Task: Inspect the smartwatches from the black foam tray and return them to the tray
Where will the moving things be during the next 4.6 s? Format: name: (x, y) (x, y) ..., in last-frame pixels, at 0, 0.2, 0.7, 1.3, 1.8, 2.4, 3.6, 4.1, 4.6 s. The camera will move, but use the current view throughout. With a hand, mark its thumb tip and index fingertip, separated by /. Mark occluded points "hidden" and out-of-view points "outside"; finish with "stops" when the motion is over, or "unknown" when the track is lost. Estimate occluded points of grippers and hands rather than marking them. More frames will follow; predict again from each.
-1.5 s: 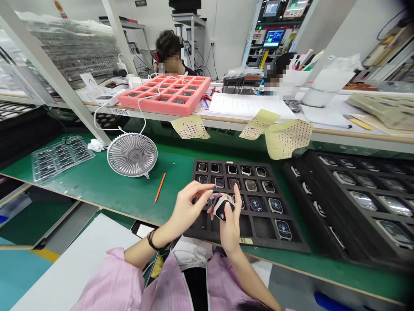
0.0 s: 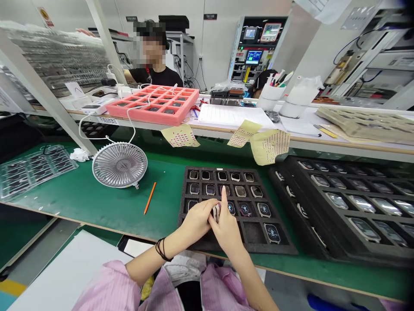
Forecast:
silver smartwatch: (215, 213) (208, 212) (210, 219) (212, 224) (219, 219) (264, 224) (251, 219) (250, 219) (246, 220)
silver smartwatch: (218, 212) (214, 210) (216, 218) (218, 223) (225, 218) (271, 228) (260, 223) (259, 223) (255, 224)
purple smartwatch: hidden (218, 209) (221, 215) (224, 220) (231, 218) (281, 232) (270, 227) (268, 227) (266, 228)
left hand: (209, 215)/(221, 204) (214, 217)/(218, 203) (217, 228)/(223, 208) (217, 230)/(227, 216) (208, 218)/(211, 202) (230, 220)/(233, 209) unknown
right hand: (208, 212)/(221, 188) (211, 212)/(222, 188) (210, 217)/(208, 213) (210, 226)/(210, 217) (217, 222)/(217, 210) (264, 225)/(264, 215) (254, 222)/(254, 210) (252, 222)/(252, 211) (249, 225)/(248, 212)

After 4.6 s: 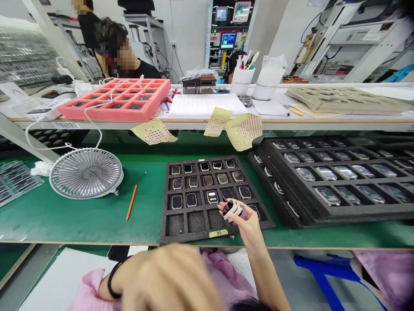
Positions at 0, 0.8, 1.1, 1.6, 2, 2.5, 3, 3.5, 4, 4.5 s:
orange pry stick: (132, 201) (132, 201) (132, 201) (132, 201) (132, 201) (134, 197) (163, 196) (173, 195) (176, 190) (173, 177)
silver smartwatch: (228, 208) (219, 218) (217, 219) (201, 222) stops
silver smartwatch: (235, 211) (224, 218) (222, 219) (218, 220) stops
purple smartwatch: (243, 213) (233, 214) (238, 209) (234, 215) (231, 219) stops
silver smartwatch with dark screen: (188, 168) (188, 168) (188, 168) (188, 168) (188, 168) (186, 168) (180, 179) (181, 185) (185, 181) (188, 174)
left hand: (207, 286)/(223, 252) (221, 228)/(227, 208) (219, 227)/(223, 208) (205, 235)/(210, 217) (198, 227)/(200, 215) (133, 199)/(133, 197) (158, 200)/(164, 202) (171, 200)/(178, 204) (174, 196)/(182, 201) (180, 180)/(180, 189)
right hand: (227, 214)/(227, 201) (228, 210)/(222, 201) (234, 204)/(227, 197) (228, 202)/(224, 193) (191, 169)/(191, 171) (183, 169)/(187, 168) (175, 172)/(179, 173) (172, 175)/(181, 181) (174, 170)/(184, 181) (182, 167)/(186, 170)

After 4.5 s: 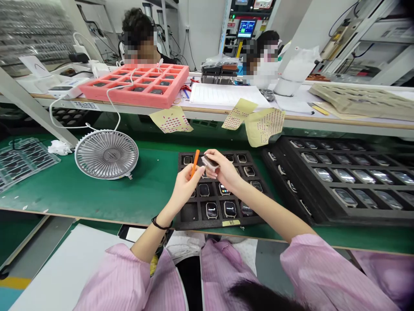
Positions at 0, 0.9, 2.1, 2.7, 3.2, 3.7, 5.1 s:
orange pry stick: (195, 164) (159, 184) (192, 175) (194, 177) (195, 178) (188, 174) (199, 176)
silver smartwatch with dark screen: (210, 162) (200, 160) stops
silver smartwatch with dark screen: (216, 159) (216, 159) (202, 166) (203, 168) (203, 171) (198, 174) hidden
silver smartwatch with dark screen: (229, 158) (229, 158) (229, 158) (229, 158) (229, 158) (229, 158) (213, 161)
left hand: (204, 167)/(200, 176) (161, 185)/(159, 193) (193, 174)/(196, 185) (194, 178)/(198, 188) (195, 180)/(198, 191) (197, 174)/(194, 183) (197, 177)/(199, 185)
right hand: (205, 155)/(207, 158) (214, 156)/(215, 157) (196, 155)/(197, 162) (195, 156)/(199, 161) (195, 158)/(196, 163) (192, 163)/(195, 165) (213, 156)/(211, 155)

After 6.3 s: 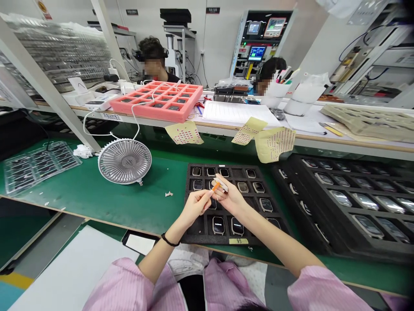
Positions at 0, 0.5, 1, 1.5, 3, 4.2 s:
orange pry stick: (212, 191) (194, 181) (163, 190) (198, 189) (220, 195) (163, 189)
silver smartwatch with dark screen: (221, 185) (219, 176) (239, 173) stops
silver smartwatch with dark screen: (251, 174) (251, 174) (250, 172) (242, 170) (229, 188) (250, 171)
left hand: (213, 190)/(215, 200) (202, 181)/(197, 189) (168, 190)/(163, 197) (198, 190)/(201, 193) (221, 193)/(223, 206) (168, 188)/(163, 197)
right hand: (216, 173)/(222, 184) (221, 167)/(221, 169) (247, 169)/(246, 167) (241, 167)/(241, 166) (225, 176)/(227, 180) (246, 165)/(250, 170)

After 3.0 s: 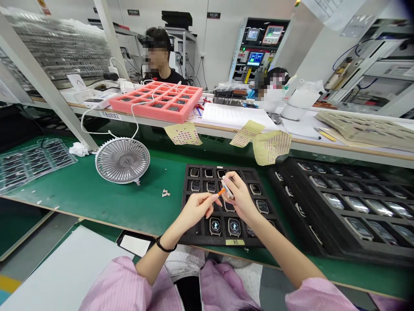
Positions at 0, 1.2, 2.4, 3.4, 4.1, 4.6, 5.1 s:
orange pry stick: (218, 195) (161, 189) (227, 199) (224, 192) (189, 197) (216, 236) (215, 231)
silver smartwatch with dark screen: (227, 188) (248, 173) stops
silver smartwatch with dark screen: (255, 188) (255, 188) (236, 191) (232, 192) (257, 187) stops
left hand: (219, 194)/(221, 207) (166, 188)/(161, 197) (226, 199)/(227, 210) (233, 193)/(225, 203) (189, 201)/(186, 206) (215, 237)/(213, 239) (212, 233)/(216, 231)
right hand: (223, 177)/(225, 181) (244, 166)/(247, 172) (233, 182)/(233, 184) (229, 184)/(230, 185) (251, 184)/(251, 182) (240, 240)/(234, 229) (256, 243)/(251, 236)

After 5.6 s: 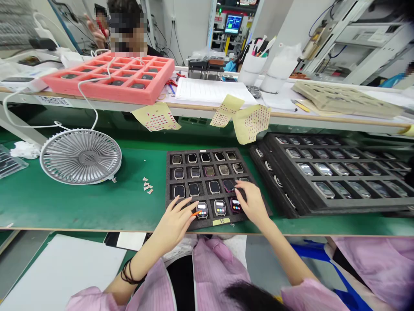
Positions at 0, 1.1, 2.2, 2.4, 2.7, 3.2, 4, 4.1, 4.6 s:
orange pry stick: (195, 214) (205, 188) (206, 189) (205, 190) (204, 187) (175, 182) (160, 180) (164, 181) (182, 186)
gold-toned smartwatch: (223, 169) (211, 179) (213, 182) (212, 183) (211, 183) (212, 171) hidden hidden hidden
left hand: (193, 217)/(200, 211) (205, 189)/(207, 201) (206, 191)/(208, 204) (206, 191)/(208, 204) (206, 188)/(207, 201) (180, 181)/(178, 192) (157, 183)/(162, 185) (161, 185)/(166, 187) (179, 187)/(186, 192)
right hand: (236, 189)/(233, 187) (208, 169)/(209, 173) (209, 171)/(212, 176) (208, 172)/(210, 176) (205, 171)/(208, 174) (211, 164)/(210, 163) (208, 170)/(205, 163) (205, 170)/(204, 164) (199, 169)/(200, 165)

